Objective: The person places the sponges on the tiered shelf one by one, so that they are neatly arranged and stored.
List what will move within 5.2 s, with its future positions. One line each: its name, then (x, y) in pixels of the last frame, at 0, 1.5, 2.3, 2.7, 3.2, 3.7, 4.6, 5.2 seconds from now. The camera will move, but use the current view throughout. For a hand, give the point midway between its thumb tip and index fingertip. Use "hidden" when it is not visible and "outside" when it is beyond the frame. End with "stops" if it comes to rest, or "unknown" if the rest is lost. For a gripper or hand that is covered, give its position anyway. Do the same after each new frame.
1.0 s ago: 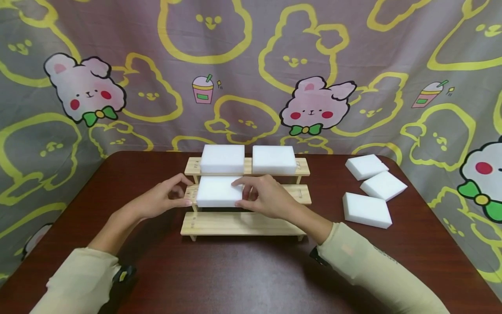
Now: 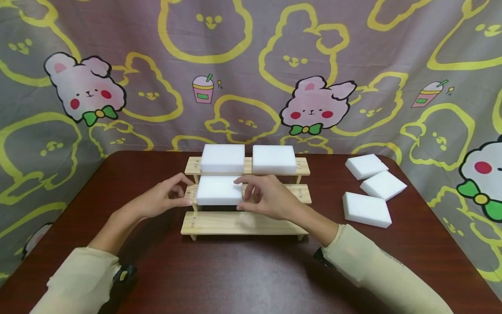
white rectangular sponge: (367, 210) (367, 210) (369, 207) (366, 207) (346, 205) (346, 207) (344, 195) (340, 189)
right hand: (235, 197) (339, 195) (368, 205) (366, 208) (348, 206) (354, 210) (354, 200) (350, 194)

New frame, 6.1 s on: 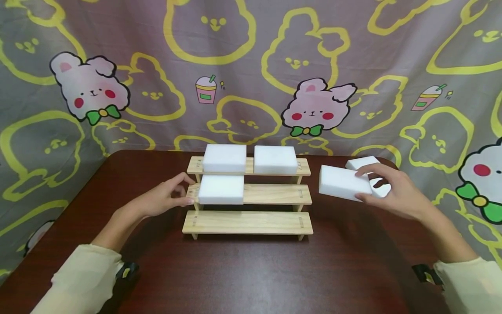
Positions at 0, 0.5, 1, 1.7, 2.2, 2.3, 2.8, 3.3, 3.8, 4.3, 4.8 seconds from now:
white rectangular sponge: (345, 183) (345, 185) (337, 191) (314, 197) (304, 198) (303, 198) (297, 197) (293, 196) (282, 194) stops
right hand: (357, 187) (359, 188) (350, 195) (325, 200) (316, 201) (315, 200) (310, 200) (304, 200) (294, 199) stops

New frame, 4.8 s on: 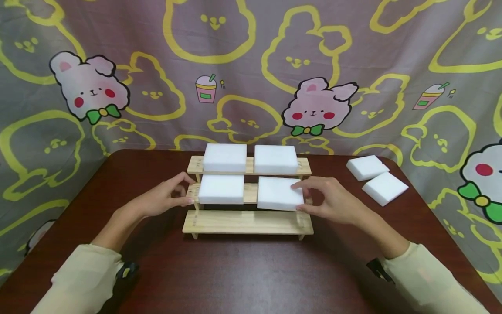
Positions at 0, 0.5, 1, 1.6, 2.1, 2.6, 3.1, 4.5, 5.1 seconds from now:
white rectangular sponge: (367, 167) (367, 167) (367, 167) (367, 167) (367, 167) (366, 168) (350, 173) (329, 187) (333, 185)
white rectangular sponge: (385, 188) (385, 188) (385, 188) (385, 188) (385, 188) (385, 188) (380, 203) (372, 208) (374, 201)
right hand: (295, 199) (293, 197) (293, 196) (328, 180) (365, 176) (364, 169) (344, 177) (335, 187) (341, 186)

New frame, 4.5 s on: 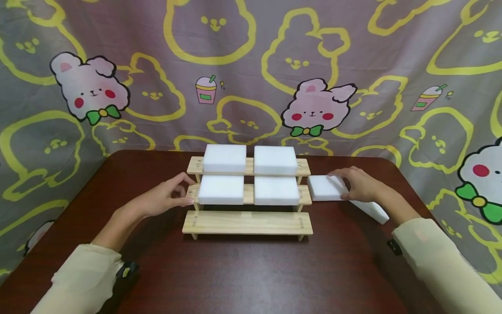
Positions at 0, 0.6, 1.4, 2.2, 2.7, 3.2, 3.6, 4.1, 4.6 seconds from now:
white rectangular sponge: (329, 188) (332, 185) (338, 196) (339, 215) (336, 222) (321, 224) (311, 226) (299, 228) (284, 228)
right hand: (334, 188) (340, 187) (348, 198) (348, 218) (345, 223) (330, 225) (320, 228) (309, 229) (293, 231)

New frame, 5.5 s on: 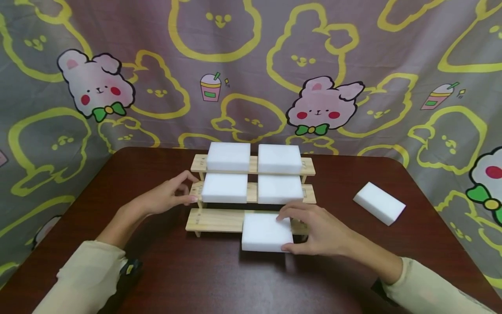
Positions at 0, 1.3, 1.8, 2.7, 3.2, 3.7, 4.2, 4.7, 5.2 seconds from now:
white rectangular sponge: (267, 232) (231, 228) (229, 227) (227, 224) (223, 220) stops
right hand: (279, 236) (245, 235) (242, 233) (242, 231) (237, 227) (236, 224) (236, 224) (254, 226) (294, 215)

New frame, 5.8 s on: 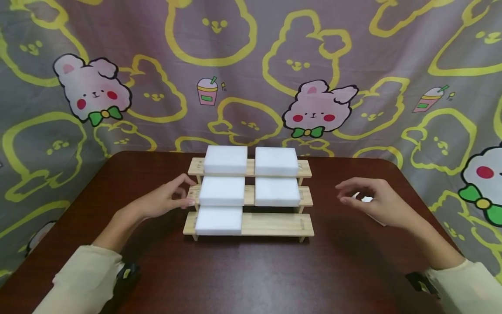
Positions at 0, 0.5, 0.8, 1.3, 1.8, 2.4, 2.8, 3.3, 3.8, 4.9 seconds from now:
white rectangular sponge: (370, 201) (370, 201) (374, 204) (368, 203) (367, 203) (359, 200) (352, 200) (345, 200) (344, 205) (341, 220)
right hand: (339, 196) (366, 197) (373, 198) (369, 204) (378, 211) (372, 209) (367, 206) (362, 207) (360, 210) (355, 222)

